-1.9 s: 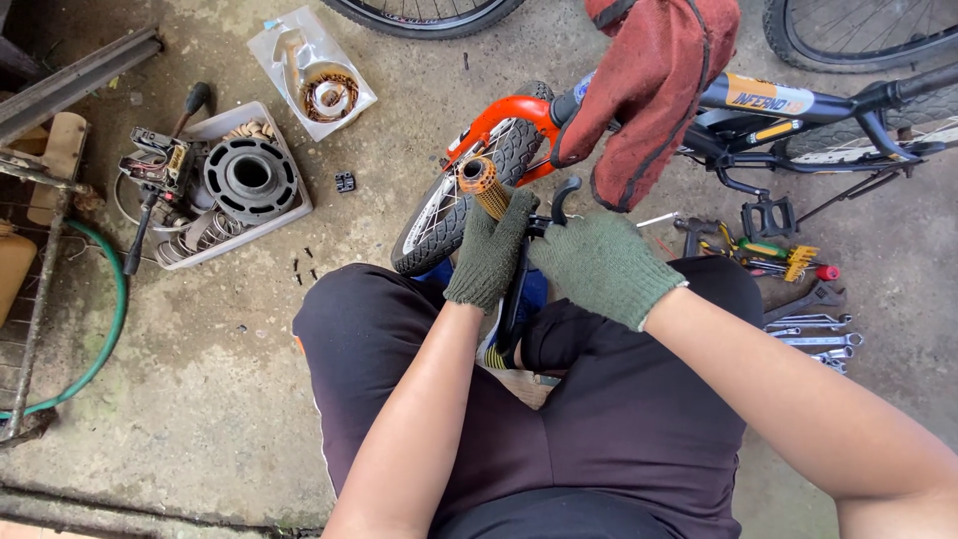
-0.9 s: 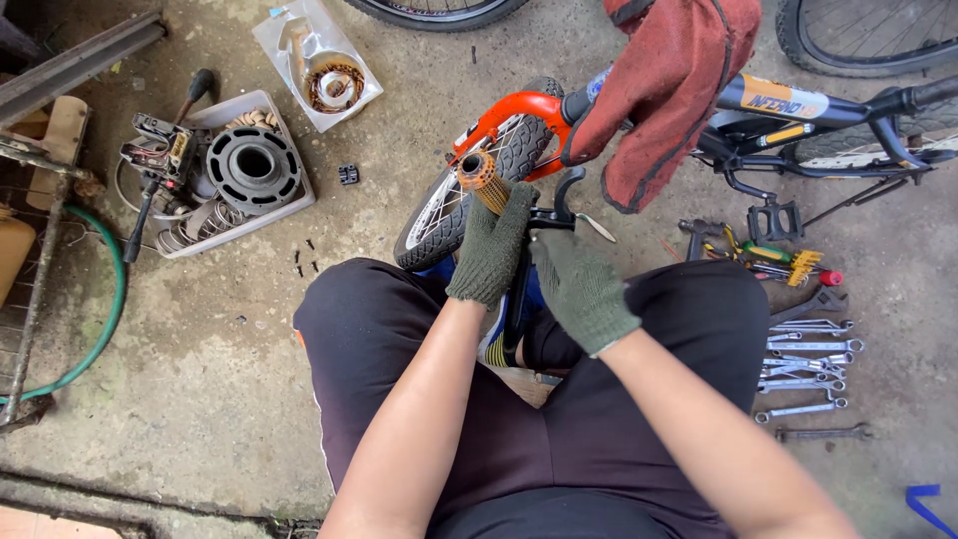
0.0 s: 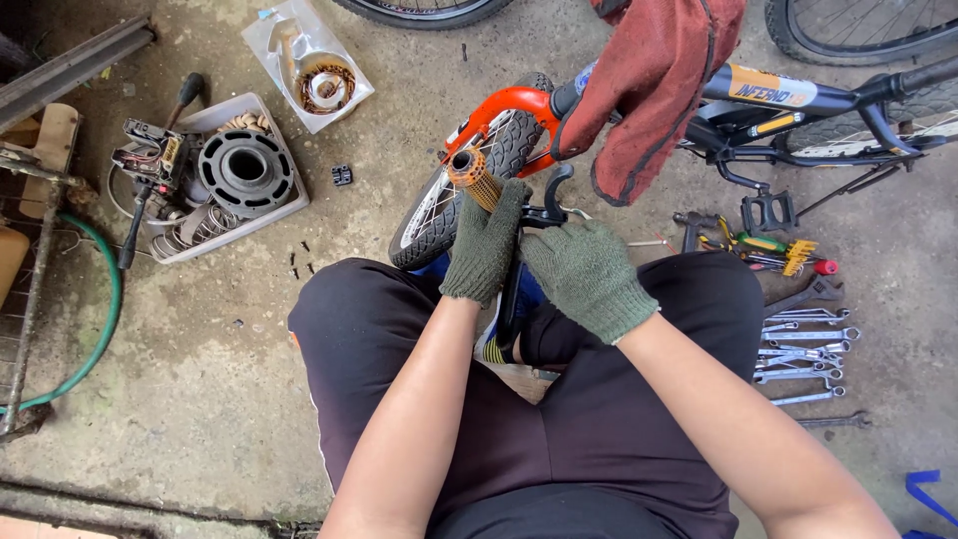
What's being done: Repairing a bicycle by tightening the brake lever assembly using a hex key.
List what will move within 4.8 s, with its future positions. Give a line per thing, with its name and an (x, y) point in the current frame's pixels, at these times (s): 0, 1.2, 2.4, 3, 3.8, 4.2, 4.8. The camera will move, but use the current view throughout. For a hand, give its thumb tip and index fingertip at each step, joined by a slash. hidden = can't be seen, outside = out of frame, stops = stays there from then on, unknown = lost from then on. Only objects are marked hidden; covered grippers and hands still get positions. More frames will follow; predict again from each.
silver hex key: (548, 228) (577, 224) (668, 244) (582, 249) (571, 251) stops
left hand: (518, 192)/(522, 192) (524, 191)/(529, 194) (504, 242)/(494, 216) (517, 233)/(496, 208) (515, 226)/(491, 199) stops
right hand: (532, 252)/(529, 244) (543, 239)/(566, 208) (629, 252)/(641, 240) (608, 254)/(612, 247) (592, 258)/(595, 251) (602, 270)/(582, 258) (624, 258)/(588, 272)

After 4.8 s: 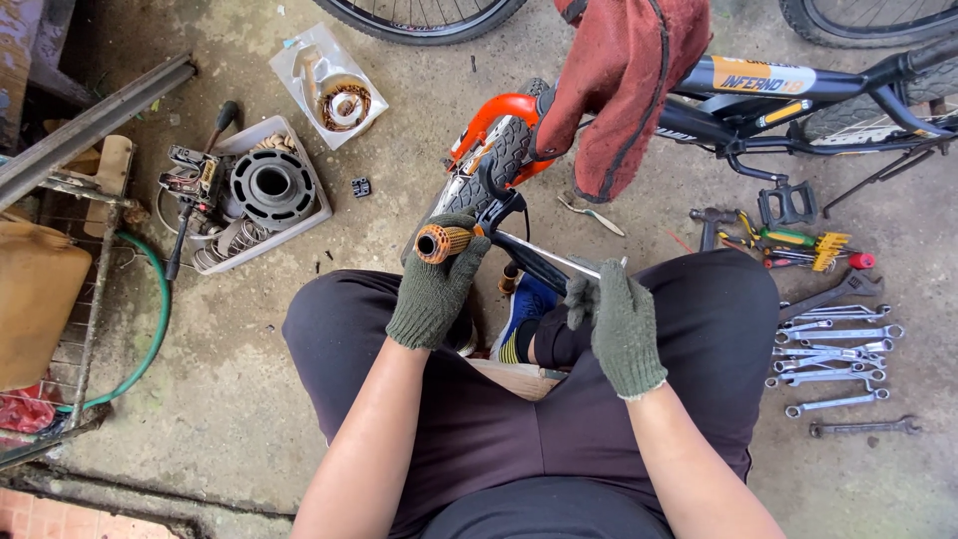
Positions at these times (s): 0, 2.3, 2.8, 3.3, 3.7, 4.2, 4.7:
silver hex key: (557, 259) (546, 272) (555, 278) (549, 269) (552, 255) (541, 262) (538, 277)
left hand: (492, 233)/(473, 210) (499, 245)/(482, 224) (493, 262)/(481, 235) (491, 238)/(470, 217) (497, 252)/(478, 233) (481, 235)/(472, 217) (501, 242)/(475, 227)
right hand: (611, 265)/(577, 280) (557, 299)/(568, 276) (599, 248)/(600, 293) (549, 279)/(575, 251) (602, 247)/(591, 241) (552, 278)/(559, 257) (570, 277)/(555, 274)

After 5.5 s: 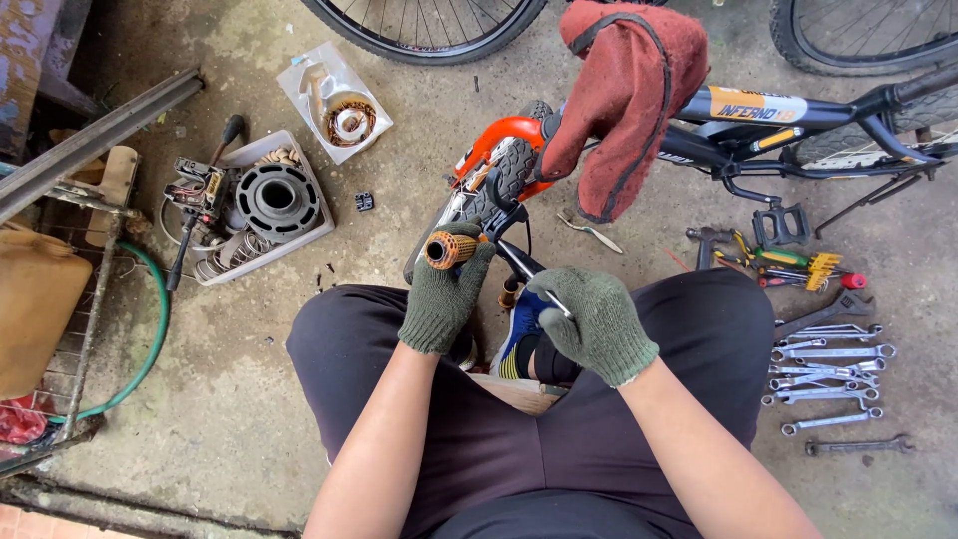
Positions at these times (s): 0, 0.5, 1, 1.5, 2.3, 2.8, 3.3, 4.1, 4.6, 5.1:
silver hex key: (536, 281) (552, 276) (545, 275) (538, 287) (559, 286) (547, 275) (547, 266) (551, 277) (535, 282) (547, 298)
left hand: (496, 242)/(476, 225) (494, 250)/(477, 231) (485, 245)/(468, 228) (488, 247)/(473, 229) (503, 278)/(484, 250) (502, 279)/(496, 270) (529, 298)/(509, 271) (480, 287)/(493, 295) (454, 279)/(475, 303) (467, 271)/(488, 294)
right hand: (536, 310)/(535, 283) (629, 266)/(565, 263) (554, 291)/(578, 260) (580, 290)/(572, 304) (591, 279)/(591, 269) (558, 312)/(563, 270) (629, 236)/(580, 239) (690, 256)/(631, 242) (611, 286)/(576, 280) (623, 266)/(591, 261)

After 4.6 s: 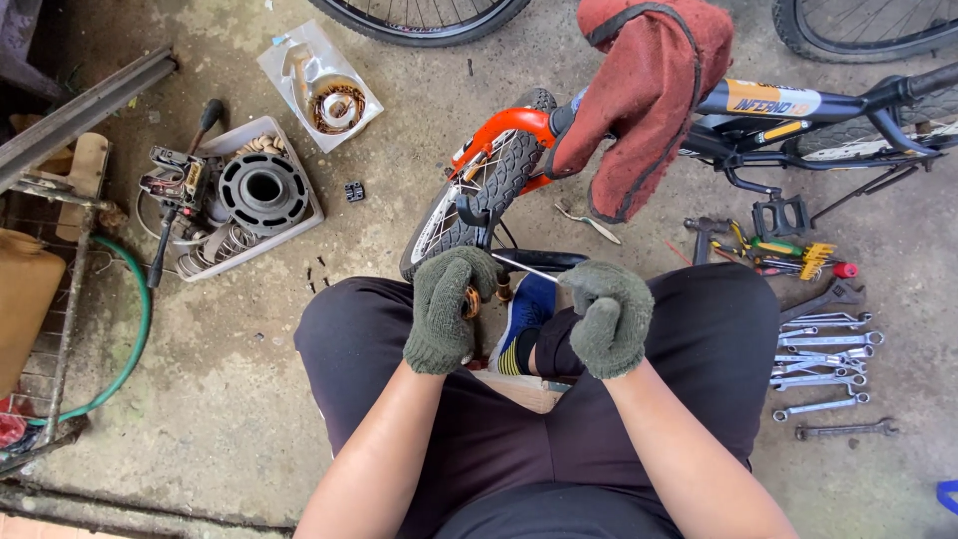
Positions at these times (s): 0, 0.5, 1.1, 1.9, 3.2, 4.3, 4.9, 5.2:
silver hex key: (542, 275) (549, 289) (529, 287) (522, 294) (528, 290) (525, 306) (512, 288) (516, 281)
left hand: (460, 274)/(480, 299) (473, 265)/(493, 288) (453, 263)/(471, 294) (446, 258)/(464, 296) (497, 276)/(475, 245) (449, 251)/(465, 249) (452, 238)/(453, 238) (436, 234)/(443, 232)
right hand: (622, 280)/(583, 273) (628, 257)/(596, 252) (547, 310)/(542, 284) (540, 313)/(542, 295) (547, 318)/(543, 295) (525, 331)/(523, 303) (520, 359)/(518, 290) (542, 310)/(535, 286)

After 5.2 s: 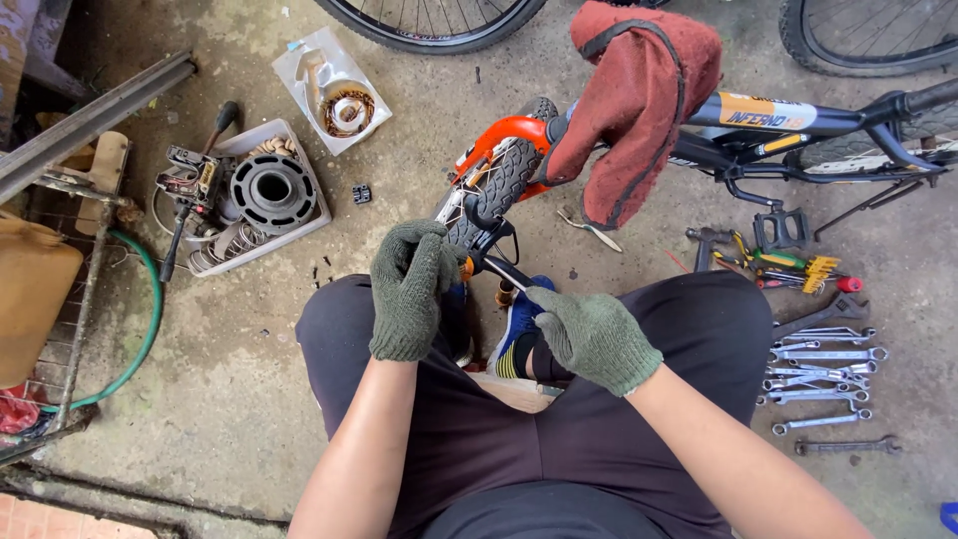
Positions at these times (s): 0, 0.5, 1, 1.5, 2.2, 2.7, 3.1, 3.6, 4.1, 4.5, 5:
black handlebar with orange grip and brake lever: (495, 265) (500, 265) (502, 267) (491, 256) (497, 273) (508, 287) (494, 274) (495, 262) (489, 265) (491, 271) (494, 274)
silver hex key: (516, 286) (535, 293) (543, 300) (559, 285) (592, 304) (587, 318) (569, 323) (542, 315) (526, 305) (529, 300) (529, 308)
left hand: (439, 237)/(446, 236) (446, 243)/(454, 237) (453, 248)/(466, 244) (539, 301)/(539, 288) (562, 368)/(580, 347) (564, 389)/(560, 366) (529, 364)/(527, 350) (510, 333)/(507, 318) (460, 304)/(470, 312) (465, 274)/(470, 302) (479, 273)/(474, 299)
right hand: (542, 315)/(535, 291) (586, 284)/(546, 292) (589, 290)/(564, 308) (626, 259)/(602, 255) (614, 307)/(626, 283) (617, 329)/(615, 307) (594, 342)/(595, 327) (568, 335)/(559, 342) (548, 330)/(546, 314) (567, 305)/(560, 294) (559, 329)/(547, 313)

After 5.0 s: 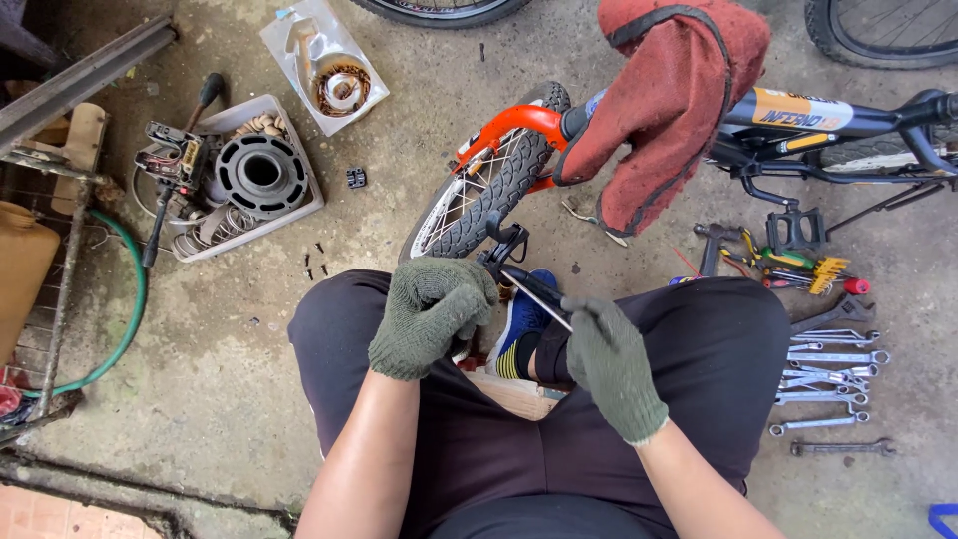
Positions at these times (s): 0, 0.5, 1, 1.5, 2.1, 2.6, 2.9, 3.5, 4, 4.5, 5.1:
silver hex key: (542, 304) (557, 358) (573, 292) (535, 268) (518, 270) (522, 264) (523, 266) (523, 261) (534, 289) (526, 280) (527, 262)
left hand: (495, 271)/(489, 298) (434, 252)/(462, 280) (427, 238)/(462, 272) (432, 210)/(464, 254) (447, 221)/(474, 253) (457, 224)/(484, 259) (467, 227)/(487, 264) (475, 233)/(480, 264) (519, 250)/(516, 269) (511, 237)/(504, 259) (501, 240)/(509, 249)
right hand: (573, 327)/(561, 310) (567, 415)/(548, 386) (570, 293)/(555, 275) (540, 291)/(533, 274) (530, 283)/(527, 265) (550, 288)/(536, 261) (541, 274)/(536, 243) (519, 273)/(524, 255) (545, 303)/(537, 285) (542, 298)/(545, 281) (544, 287)/(550, 275)

